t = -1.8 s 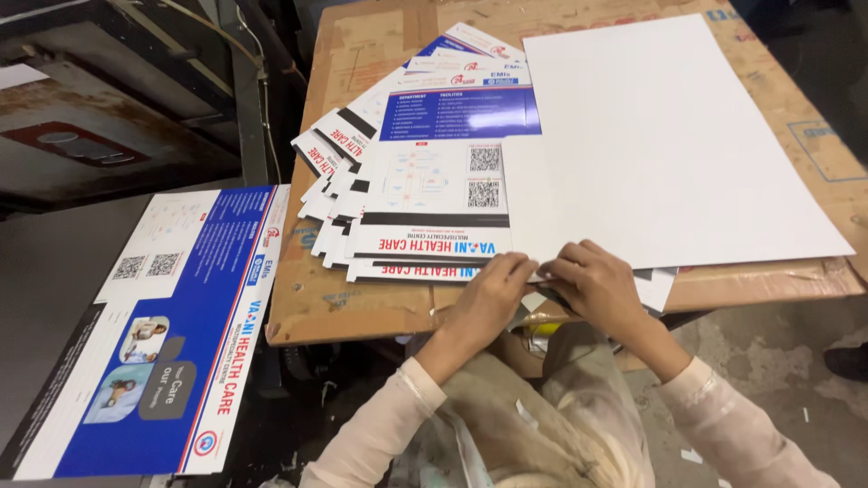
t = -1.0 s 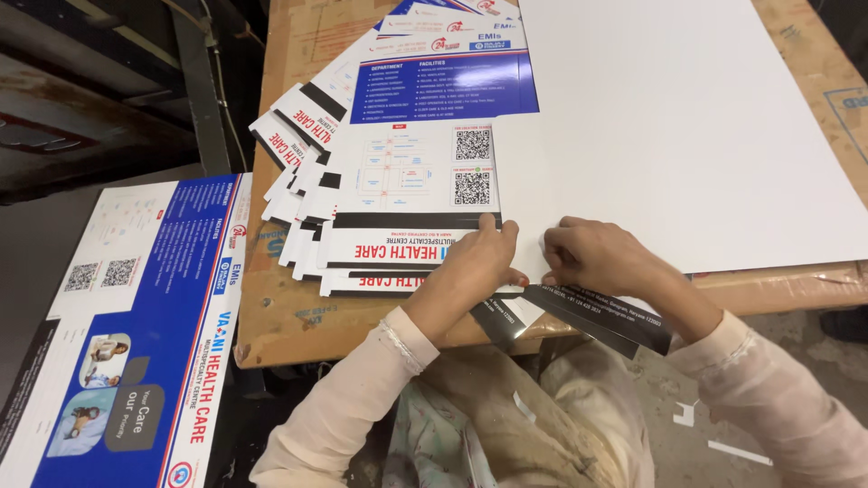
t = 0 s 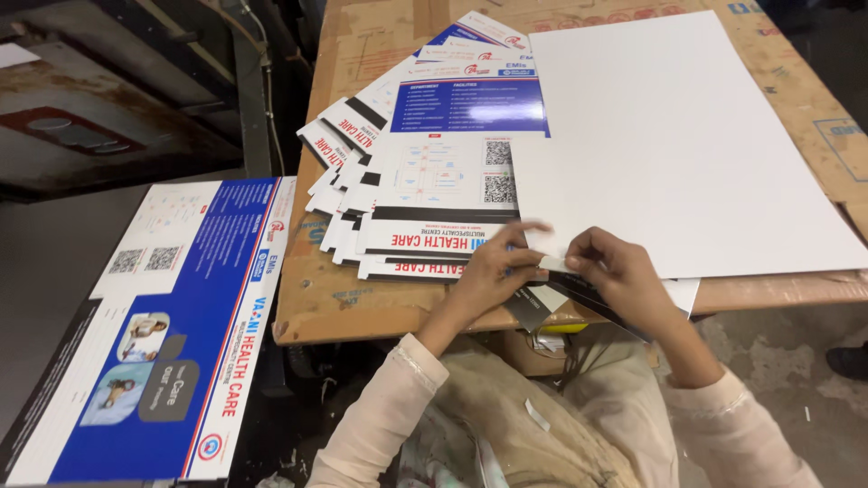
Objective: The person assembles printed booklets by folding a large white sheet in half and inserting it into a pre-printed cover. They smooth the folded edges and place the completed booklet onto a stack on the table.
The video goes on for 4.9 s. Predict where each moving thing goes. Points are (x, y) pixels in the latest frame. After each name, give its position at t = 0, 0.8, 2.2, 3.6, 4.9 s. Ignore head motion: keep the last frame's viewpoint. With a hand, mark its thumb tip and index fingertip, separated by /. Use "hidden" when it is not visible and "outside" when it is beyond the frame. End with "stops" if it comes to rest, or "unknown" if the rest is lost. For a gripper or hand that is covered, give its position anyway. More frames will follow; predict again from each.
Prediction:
printed blue and white card folder: (673, 157) (640, 137) (626, 126) (439, 211) (447, 185)
left hand: (542, 275)/(546, 260) (530, 268)/(540, 258) (535, 271)/(538, 260) (562, 272)/(544, 230) (594, 249)/(581, 226)
right hand: (570, 258)/(571, 256) (546, 265)/(548, 258) (561, 272)/(562, 267) (625, 280)/(628, 278) (606, 284)/(614, 263)

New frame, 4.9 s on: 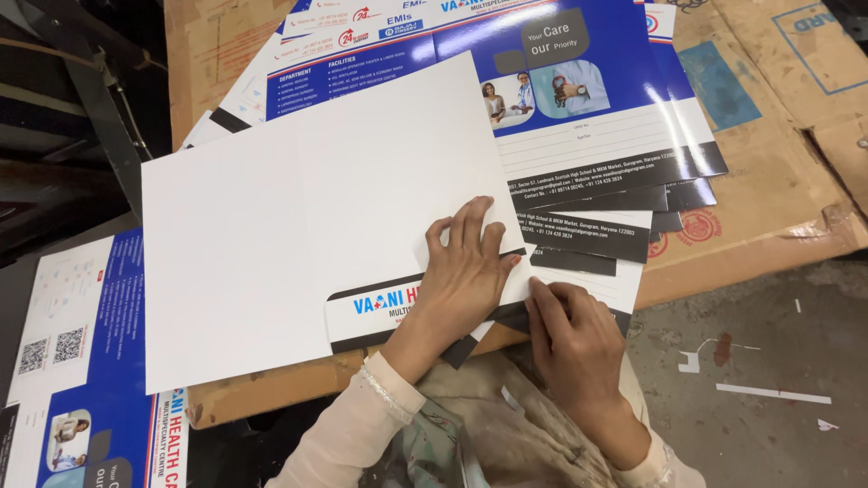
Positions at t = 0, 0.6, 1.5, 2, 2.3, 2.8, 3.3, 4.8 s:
printed blue and white card folder: (323, 228) (324, 215) (318, 243) (306, 250) (314, 253) (284, 281) (220, 373) (84, 401)
left hand: (515, 257)/(498, 232) (515, 261)/(500, 232) (376, 262)/(344, 229) (367, 270)/(341, 238) (370, 273)/(343, 240) (454, 376)/(405, 297) (69, 455)/outside outside
right hand: (530, 304)/(534, 280) (508, 323)/(522, 267) (333, 394)/(328, 311) (385, 303)/(400, 216) (445, 275)/(453, 191) (490, 360)/(464, 294) (555, 309)/(528, 250) (462, 240)/(448, 169)

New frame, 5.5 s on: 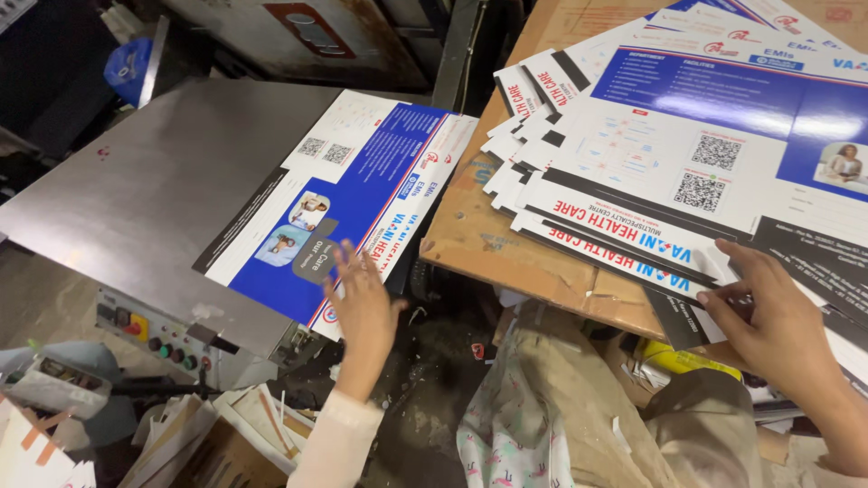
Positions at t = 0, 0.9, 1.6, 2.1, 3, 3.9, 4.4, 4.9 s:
printed blue and white card folder: (339, 203) (339, 217) (327, 220) stops
printed blue and white card folder: (780, 171) (780, 171) (780, 171) (758, 185) (687, 114) (634, 167) (654, 161) (647, 162)
left hand: (401, 305)/(360, 257) (384, 287)/(368, 254) (523, 201)/(515, 179) (512, 214)/(505, 189) (747, 320)/(774, 286) (722, 262)/(729, 209) (724, 254)/(718, 204) (670, 224)/(664, 188)
right hand: (706, 301)/(723, 251) (697, 295)/(701, 264) (682, 293)/(702, 257) (653, 304)/(668, 294) (802, 348)/(809, 290) (772, 284)/(781, 255) (666, 222)/(688, 182) (755, 258)/(807, 206)

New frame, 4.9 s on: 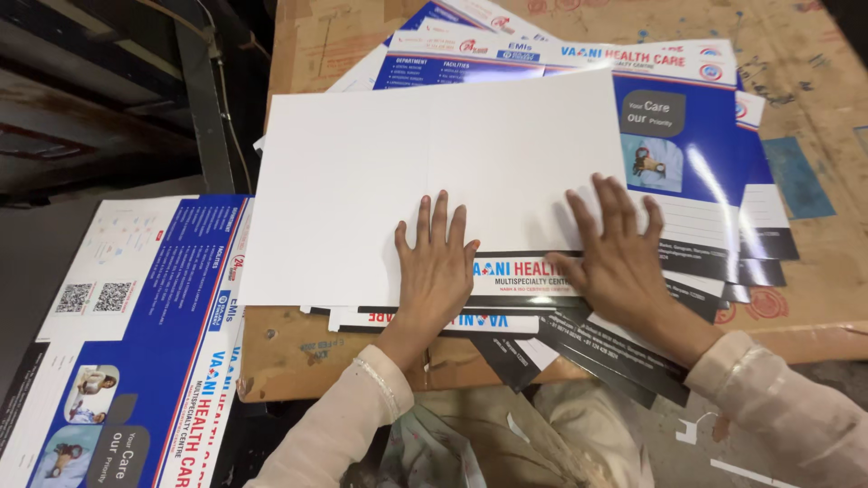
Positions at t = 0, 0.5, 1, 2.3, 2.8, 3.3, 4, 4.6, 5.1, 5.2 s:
printed blue and white card folder: (431, 192) (450, 179) (696, 153) (671, 155) (668, 149) (680, 168) (657, 187) (644, 175) stops
left hand: (476, 244)/(459, 209) (436, 264)/(436, 243) (495, 305)/(488, 260) (525, 288)/(511, 265) (512, 306)/(516, 260) (501, 321)/(518, 281) (562, 356)/(581, 341) (556, 353)/(567, 346) stops
right hand: (550, 258)/(572, 196) (644, 303)/(641, 284) (558, 307)/(543, 298) (549, 286)/(550, 279) (551, 293)/(549, 286) (543, 310)/(542, 298) (597, 364)/(595, 350) (588, 360)/(583, 344) (582, 363)/(581, 349) (581, 363)/(580, 349)

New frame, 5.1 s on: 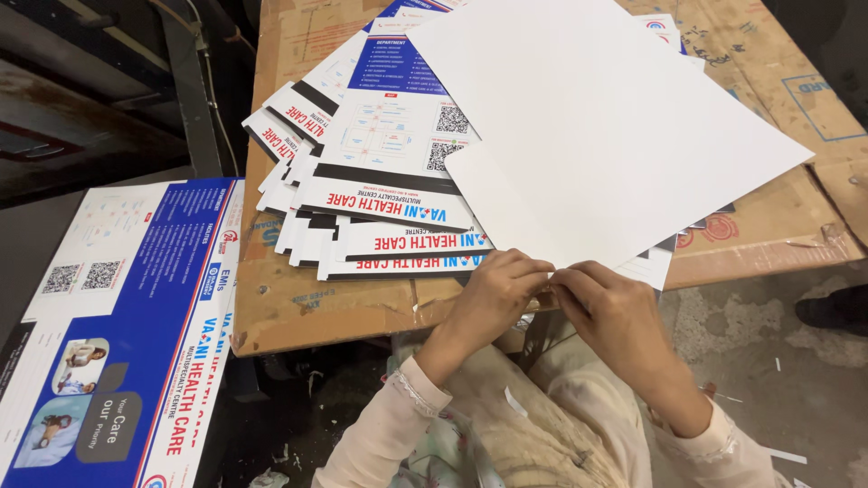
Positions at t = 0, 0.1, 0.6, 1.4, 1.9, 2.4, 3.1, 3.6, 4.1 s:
printed blue and white card folder: (599, 117) (597, 115) (593, 114) (591, 112) (544, 117) (407, 167) (406, 164) (413, 154) (423, 149)
left hand: (538, 290)/(547, 278) (538, 291)/(548, 277) (536, 287)/(545, 279) (538, 286)/(541, 275) (541, 292)/(548, 279) (436, 274)/(427, 244) (447, 255)/(419, 213) (549, 244)/(554, 201) (569, 240)/(564, 210)
right hand: (560, 290)/(558, 277) (559, 291)/(557, 279) (564, 290)/(560, 279) (762, 291)/(767, 286) (579, 283)/(589, 275) (585, 273)/(592, 266) (580, 263)/(592, 263) (579, 261)/(591, 263) (575, 275)/(591, 266)

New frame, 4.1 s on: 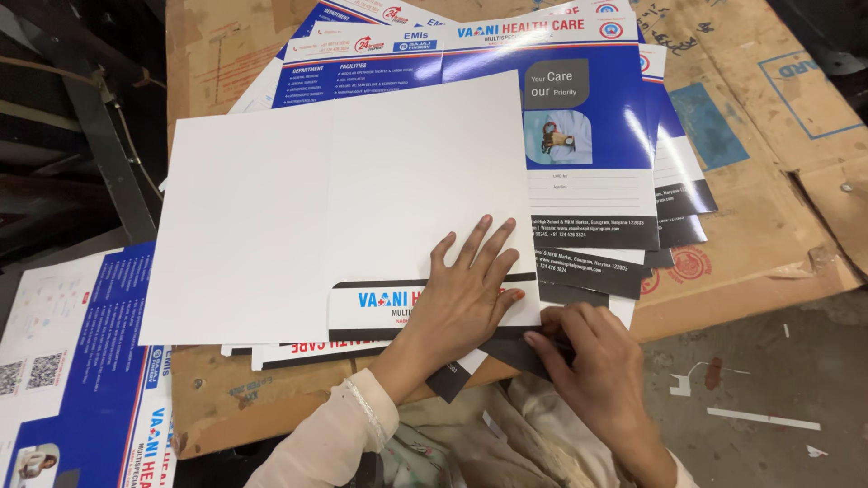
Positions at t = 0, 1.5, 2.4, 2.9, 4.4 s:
printed blue and white card folder: (336, 214) (343, 225) (342, 225) (339, 224) (356, 274)
left hand: (519, 291)/(512, 253) (410, 261)/(390, 229) (373, 266)/(363, 239) (391, 270)/(365, 236) (276, 408)/(203, 381)
right hand: (528, 335)/(544, 323) (533, 366)/(539, 356) (418, 404)/(473, 297) (447, 382)/(511, 293) (559, 366)/(539, 342)

